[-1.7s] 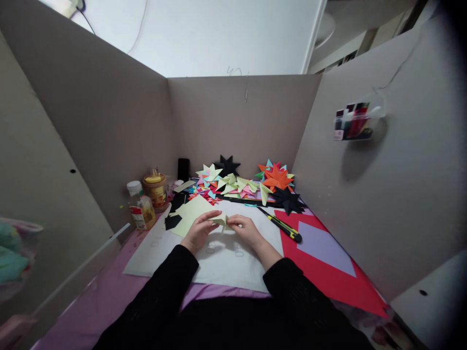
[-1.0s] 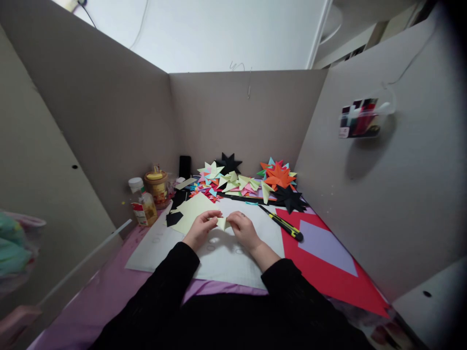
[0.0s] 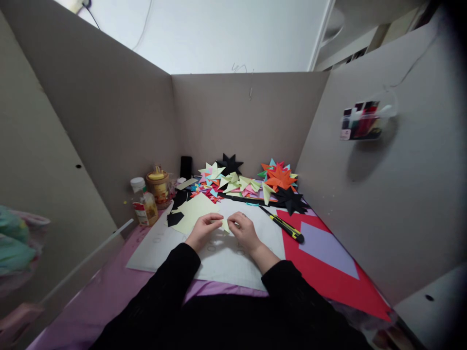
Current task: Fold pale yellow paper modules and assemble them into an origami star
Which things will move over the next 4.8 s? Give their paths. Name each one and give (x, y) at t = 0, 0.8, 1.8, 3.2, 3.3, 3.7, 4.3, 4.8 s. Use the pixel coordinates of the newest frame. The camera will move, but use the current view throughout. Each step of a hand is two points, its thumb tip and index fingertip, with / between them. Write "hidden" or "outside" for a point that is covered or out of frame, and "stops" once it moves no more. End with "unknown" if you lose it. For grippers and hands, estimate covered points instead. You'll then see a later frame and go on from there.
pale yellow folded origami module: (225, 225) (224, 225) (223, 225) (225, 226) (226, 226) (223, 222) (236, 210) (221, 225)
left hand: (222, 222)/(222, 219) (221, 219)/(221, 220) (221, 218)/(221, 219) (223, 221)/(221, 219) (223, 222)/(221, 218) (223, 223)/(217, 212) (219, 218)/(213, 209) (223, 218)/(223, 217)
right hand: (230, 222)/(227, 225) (228, 223)/(226, 222) (227, 220)/(225, 219) (229, 219)/(227, 222) (229, 219)/(226, 222) (231, 218)/(229, 221) (245, 208)/(243, 210) (226, 218)/(227, 223)

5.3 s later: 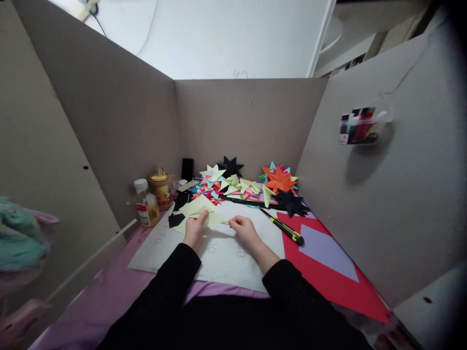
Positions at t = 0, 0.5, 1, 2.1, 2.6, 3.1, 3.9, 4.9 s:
pale yellow folded origami module: (217, 221) (224, 234) (226, 232) (222, 234) (220, 230) (228, 220) (228, 214) (243, 210)
left hand: (207, 210)/(206, 209) (225, 223)/(225, 226) (208, 210)/(213, 213) (217, 215)/(214, 225) (211, 213)/(209, 221) (207, 209)/(209, 210) (229, 224)/(225, 216) (225, 224)/(225, 228)
right hand: (230, 222)/(230, 226) (226, 226)/(230, 231) (231, 225)/(234, 230) (226, 230)/(233, 235) (228, 221)/(228, 225) (232, 219)/(237, 228) (233, 216)/(237, 223) (245, 213)/(249, 218)

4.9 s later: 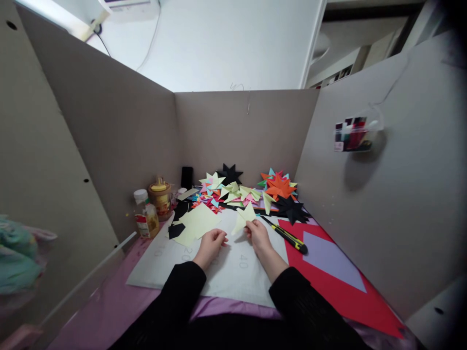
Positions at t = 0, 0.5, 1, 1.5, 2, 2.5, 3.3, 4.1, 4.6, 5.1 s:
pale yellow folded origami module: (244, 219) (245, 203) (245, 191) stops
pale yellow square paper sheet: (199, 221) (199, 221) (199, 221) (199, 221) (201, 221) (224, 223) (220, 228) (231, 227) stops
left hand: (226, 234)/(227, 238) (228, 241)/(232, 245) (223, 238)/(225, 243) (218, 241)/(218, 239) (216, 240)/(218, 238) (214, 226)/(215, 220) (214, 234)/(214, 225) (217, 227)/(214, 220) (217, 228)/(213, 232) (216, 227)/(209, 227)

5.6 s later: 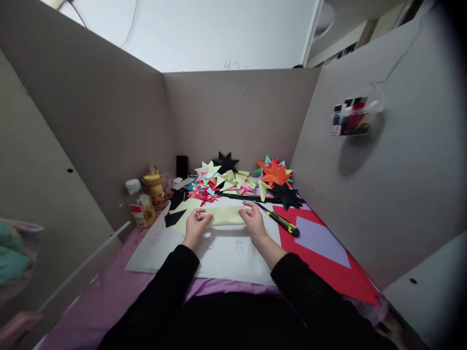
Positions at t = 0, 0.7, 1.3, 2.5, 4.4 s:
stack of bright yellow paper: hidden hidden hidden (203, 146) (232, 211)
left hand: (212, 215)/(205, 212) (217, 219)/(210, 212) (213, 217)/(208, 215) (215, 217)/(209, 215) (210, 201)/(207, 194)
right hand: (241, 210)/(244, 205) (240, 211)/(239, 207) (238, 212)/(240, 215) (237, 212)/(237, 214) unknown

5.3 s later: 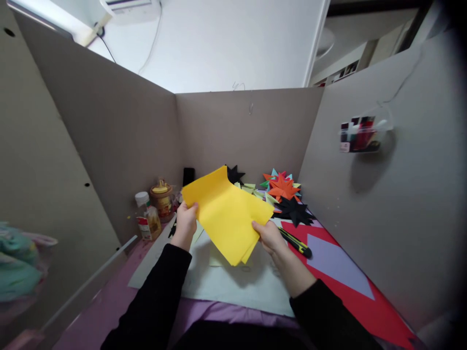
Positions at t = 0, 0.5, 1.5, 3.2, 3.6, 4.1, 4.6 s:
pale yellow square paper sheet: (218, 261) (218, 261) (218, 261) (218, 261) (218, 261) (235, 249) (231, 238)
stack of bright yellow paper: (228, 213) (236, 224) (197, 195) hidden hidden hidden hidden
left hand: (201, 205)/(197, 198) (227, 248)/(238, 244) (198, 206)/(189, 198) (201, 231)/(207, 226) (219, 257)/(217, 236) (220, 258)/(219, 236) unknown
right hand: (250, 223)/(251, 216) (255, 216)/(239, 215) (218, 208)/(218, 206) unknown

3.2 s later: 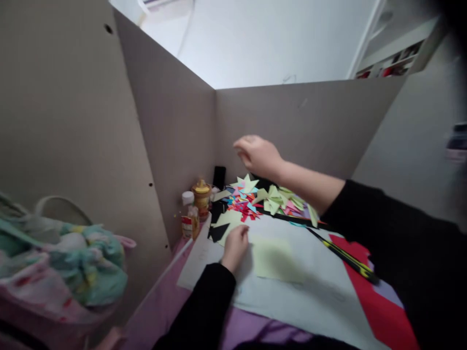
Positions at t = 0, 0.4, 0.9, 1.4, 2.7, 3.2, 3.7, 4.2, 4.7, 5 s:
pale yellow square paper sheet: (277, 262) (277, 262) (296, 263) (299, 252) (302, 238) stops
left hand: (247, 234)/(252, 229) (268, 265)/(261, 242) (269, 267)/(263, 241) unknown

